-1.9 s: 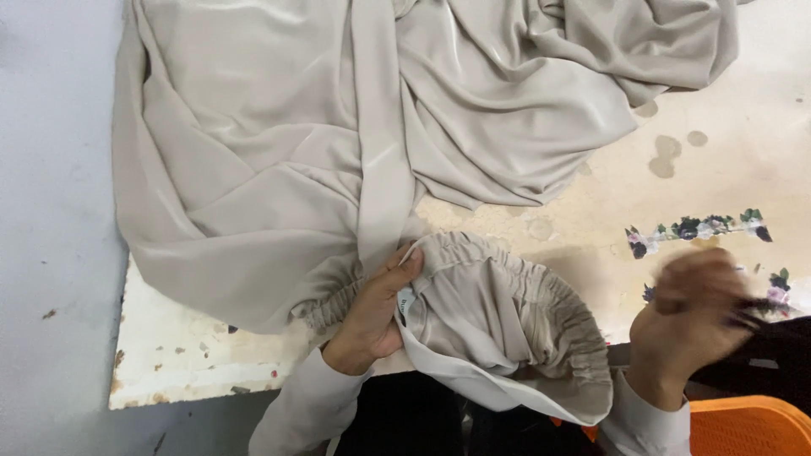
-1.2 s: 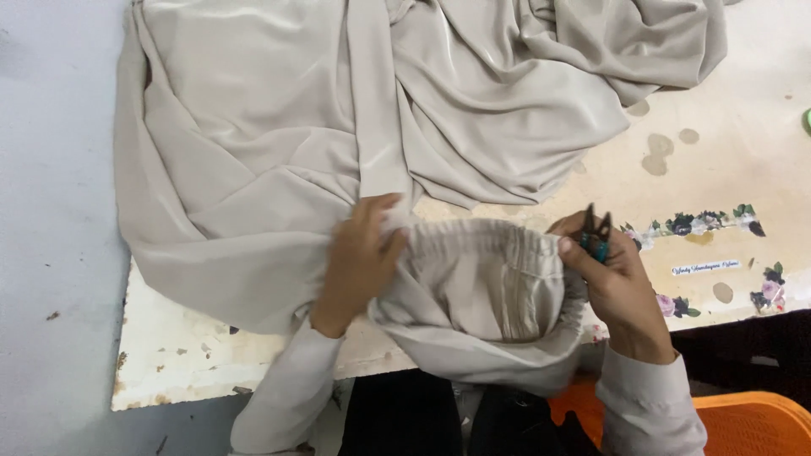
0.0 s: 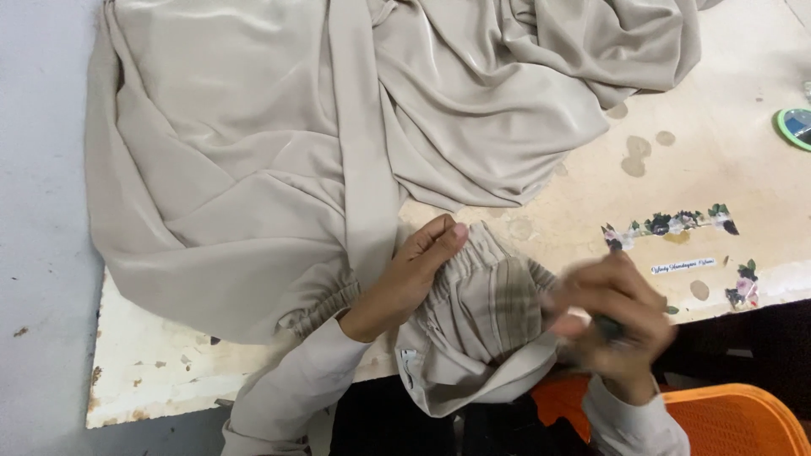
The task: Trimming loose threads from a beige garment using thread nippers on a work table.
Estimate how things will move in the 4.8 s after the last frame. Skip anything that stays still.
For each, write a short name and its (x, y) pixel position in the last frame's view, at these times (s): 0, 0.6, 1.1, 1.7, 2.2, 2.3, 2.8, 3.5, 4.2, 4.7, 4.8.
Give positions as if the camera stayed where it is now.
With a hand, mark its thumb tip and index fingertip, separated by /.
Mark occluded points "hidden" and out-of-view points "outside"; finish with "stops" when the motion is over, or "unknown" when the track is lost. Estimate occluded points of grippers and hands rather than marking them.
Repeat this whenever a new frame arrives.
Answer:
beige garment: (479, 301) (475, 303) (470, 309) (464, 314) (462, 315) (461, 314) (462, 316) (460, 321) (467, 333) (458, 338) (454, 340)
teal and black thread nippers: (606, 327) (568, 274) (526, 280) (513, 284) (514, 290) (513, 292) (499, 293) (540, 276) (521, 283) (517, 287) (502, 287)
left hand: (463, 226)/(446, 255) (457, 228)/(441, 258) (461, 235)/(444, 265) (460, 240)/(442, 270) (459, 247)/(442, 273) (458, 246)/(441, 273) (459, 247)/(440, 273) (449, 262)/(467, 264) (464, 280)/(479, 283) (453, 283)/(471, 285) (449, 283)/(467, 285)
right hand: (553, 312)/(564, 292) (533, 282)/(549, 257) (518, 285)/(516, 268) (510, 285)/(513, 274) (517, 287)/(520, 278) (515, 291)/(521, 278) (511, 293)/(512, 285) (532, 291)/(535, 265) (514, 286)/(517, 277) (502, 289)/(508, 277) (492, 291)/(498, 277)

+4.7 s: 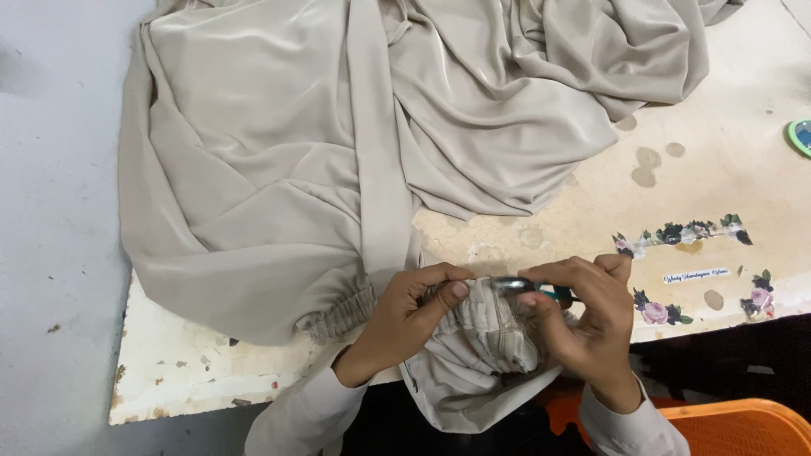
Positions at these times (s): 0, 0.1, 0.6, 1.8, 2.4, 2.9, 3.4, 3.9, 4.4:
beige garment: (471, 339) (467, 341) (448, 329) (468, 335) (452, 335) (460, 330) (474, 330) (477, 333) (471, 339)
teal and black thread nippers: (530, 289) (515, 289) (569, 344) (514, 312) (510, 337) (534, 305) (518, 297) (521, 289) (540, 298)
left hand: (467, 285)/(484, 287) (462, 285)/(480, 288) (422, 261)/(432, 279) (468, 279)/(459, 280) (457, 288)/(443, 278) (462, 284)/(444, 277) (481, 287)/(463, 281) (477, 290)/(469, 283) (479, 306)/(470, 290)
right hand: (515, 291)/(520, 280) (505, 293)/(510, 279) (532, 336)/(527, 339) (518, 313)/(511, 300) (504, 329)/(492, 306) (520, 337)/(532, 305) (517, 297)/(514, 288) (522, 290)/(518, 281) (531, 292)/(522, 278)

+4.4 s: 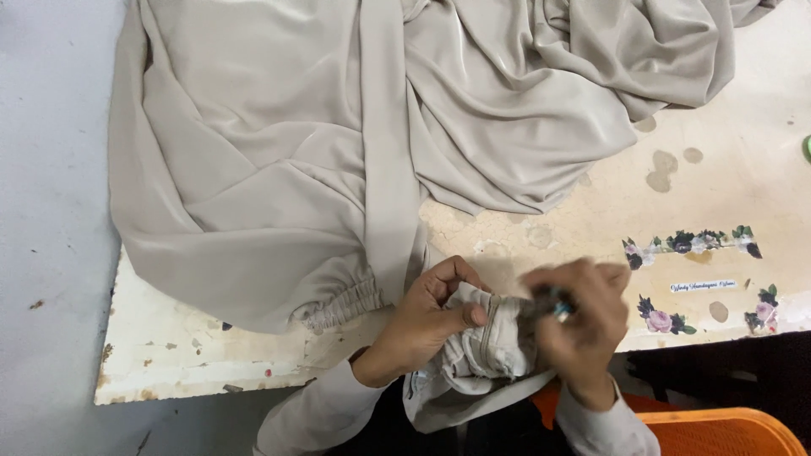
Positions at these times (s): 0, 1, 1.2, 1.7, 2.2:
beige garment: (479, 345) (467, 323) (470, 322) (475, 322) (477, 328)
teal and black thread nippers: (553, 305) (580, 323) (618, 327) (636, 291) (606, 318)
left hand: (490, 312)/(480, 293) (448, 259)/(445, 272) (451, 259)/(447, 271) (457, 267)/(451, 275) (464, 273)/(455, 282)
right hand: (543, 298)/(535, 283) (535, 322)/(535, 325) (553, 310)/(555, 322) (620, 255)/(607, 272) (556, 305)/(546, 305)

